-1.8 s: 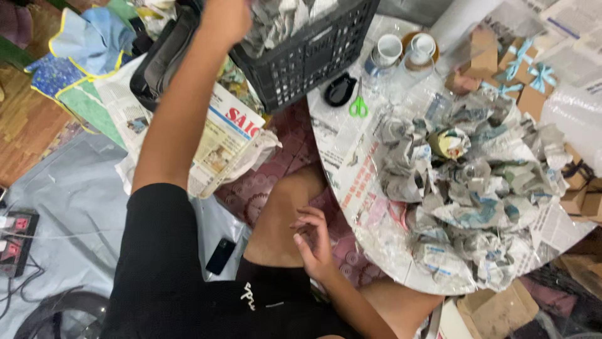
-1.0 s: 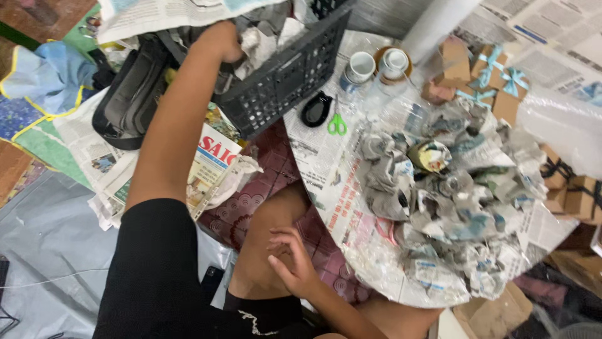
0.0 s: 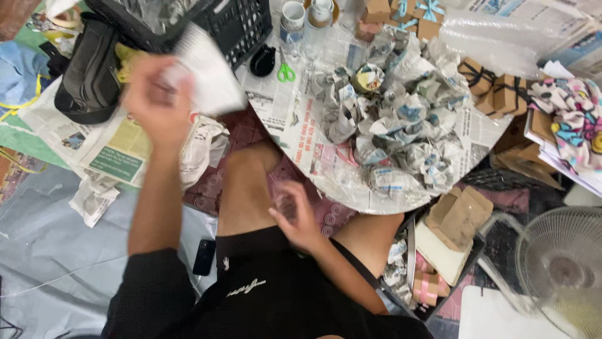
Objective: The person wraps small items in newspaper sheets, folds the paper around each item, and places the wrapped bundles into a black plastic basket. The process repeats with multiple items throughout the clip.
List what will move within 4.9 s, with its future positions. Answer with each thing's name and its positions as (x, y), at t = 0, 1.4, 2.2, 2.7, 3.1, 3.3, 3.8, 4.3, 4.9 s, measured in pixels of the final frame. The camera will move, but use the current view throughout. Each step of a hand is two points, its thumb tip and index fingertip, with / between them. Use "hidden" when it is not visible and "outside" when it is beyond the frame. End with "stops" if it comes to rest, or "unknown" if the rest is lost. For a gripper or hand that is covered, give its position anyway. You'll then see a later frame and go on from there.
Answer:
torn newspaper sheet with blue headline: (207, 73) (308, 224) (286, 237) (264, 200) (253, 219) (242, 224) (245, 206) (240, 201) (241, 202)
left hand: (188, 77)/(173, 64) (271, 212)/(273, 205) (272, 240)/(273, 232) (231, 247)/(242, 245) (240, 222)/(230, 224) (257, 210)/(251, 204) (282, 215)/(280, 187) (281, 207)/(282, 187) (277, 203)/(279, 187)
right hand: (273, 211)/(280, 189) (350, 222)/(340, 216) (289, 230)/(288, 222) (318, 190)/(312, 184) (298, 213)/(301, 209) (291, 221)/(295, 215) (299, 147)/(296, 136) unknown

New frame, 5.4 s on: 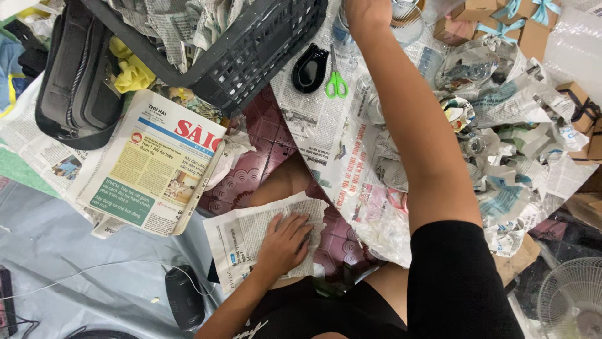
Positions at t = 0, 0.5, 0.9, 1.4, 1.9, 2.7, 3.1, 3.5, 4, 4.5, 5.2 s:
torn newspaper sheet with blue headline: (263, 240) (267, 240) (262, 236) (267, 246) (273, 234) (283, 219) (284, 230) (293, 275) (294, 275) (297, 277) (287, 276)
white mug with black lettering: hidden hidden (294, 220) (288, 257) (319, 236) (308, 242) (308, 240) (292, 247) (291, 237) (298, 243) (300, 244)
left hand: (307, 243)/(310, 226) (306, 244)/(306, 232) (306, 255)/(301, 234) (303, 283)/(297, 272) (311, 250)/(295, 222) (311, 264)/(311, 247) (298, 277)/(302, 271) (285, 307)/(292, 304) (292, 251)/(282, 215) (296, 263)/(287, 226) (293, 248)/(298, 230)

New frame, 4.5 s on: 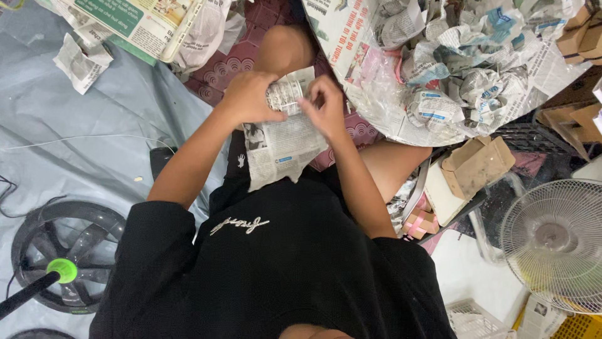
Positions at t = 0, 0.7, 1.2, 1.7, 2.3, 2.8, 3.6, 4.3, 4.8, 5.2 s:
torn newspaper sheet with blue headline: (280, 135) (272, 127) (272, 131) (271, 126) (273, 141) (270, 149) (269, 154) (435, 75) (390, 87) (379, 68)
left hand: (282, 118)/(277, 82) (280, 106)/(289, 73) (274, 112)/(277, 107) (266, 128)/(275, 93) (264, 156)/(268, 114) (258, 158)/(266, 130) (256, 170)/(251, 136) (416, 24)/(434, 40) (366, 58)/(371, 62) (363, 42)/(374, 49)
right hand: (296, 103)/(314, 100) (290, 110)/(296, 80) (291, 114)/(292, 103) (284, 132)/(282, 95) (277, 149)/(278, 116) (277, 168)/(271, 131) (288, 174)/(288, 146) (452, 104)/(480, 73) (416, 99)/(427, 86) (389, 91)/(400, 77)

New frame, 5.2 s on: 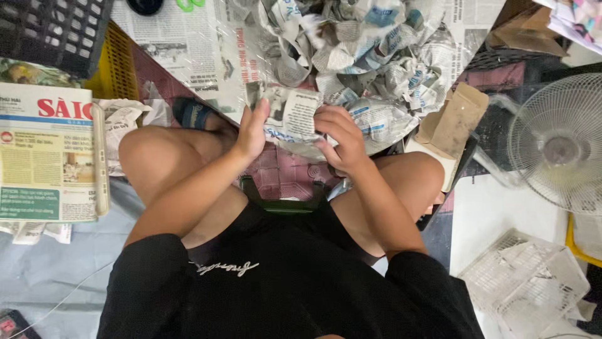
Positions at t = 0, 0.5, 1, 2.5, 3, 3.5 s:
torn newspaper sheet with blue headline: (290, 115) (278, 117) (289, 113) (296, 123) (242, 64) (244, 65)
left hand: (262, 97)/(278, 89) (249, 102)/(271, 102) (267, 86)/(281, 89) (298, 126)/(291, 95) (260, 72)/(234, 32) (261, 80)/(238, 46)
right hand: (310, 139)/(312, 120) (307, 122)/(310, 109) (314, 129)/(302, 115) (315, 107)/(305, 100) (282, 123)/(286, 92) (273, 139)/(277, 103)

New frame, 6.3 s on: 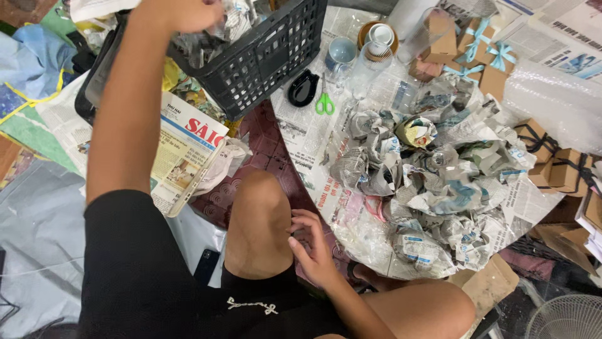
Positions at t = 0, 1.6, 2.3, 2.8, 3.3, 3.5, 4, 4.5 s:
newspaper sheet with photo and red and blue print: (214, 24) (215, 26) (378, 233) (380, 231) (393, 220) (389, 212) (373, 168) (283, 220)
left hand: (217, 13)/(218, 16) (233, 41)/(187, 22) (379, 250)/(385, 228) (384, 239)/(386, 226) (388, 217)/(386, 195) (392, 224)/(396, 202) (334, 173)/(331, 166) (261, 258)/(264, 250)
right hand: (290, 242)/(293, 222) (301, 238)/(298, 219) (379, 244)/(384, 226) (374, 242)/(380, 233) (392, 236)/(400, 223) (387, 237)/(395, 225) (415, 226)/(426, 215) (318, 226)/(349, 198)

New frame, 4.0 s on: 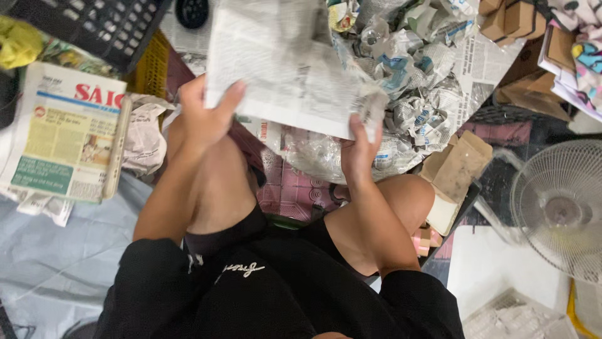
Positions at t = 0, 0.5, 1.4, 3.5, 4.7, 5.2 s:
newspaper sheet with photo and red and blue print: (287, 68) (217, 160) (224, 139) (213, 142) (219, 199) (226, 198)
tall clear glass: hidden hidden hidden outside (219, 154) (224, 153)
left hand: (239, 86)/(236, 80) (213, 204)/(214, 195) (174, 158)/(152, 152) (246, 160)/(239, 132) (211, 166)/(195, 121) (213, 180)/(205, 143)
right hand: (355, 119)/(365, 104) (256, 153)/(274, 112) (267, 148)/(269, 143) outside (240, 167)/(243, 127) (248, 172)/(237, 115)

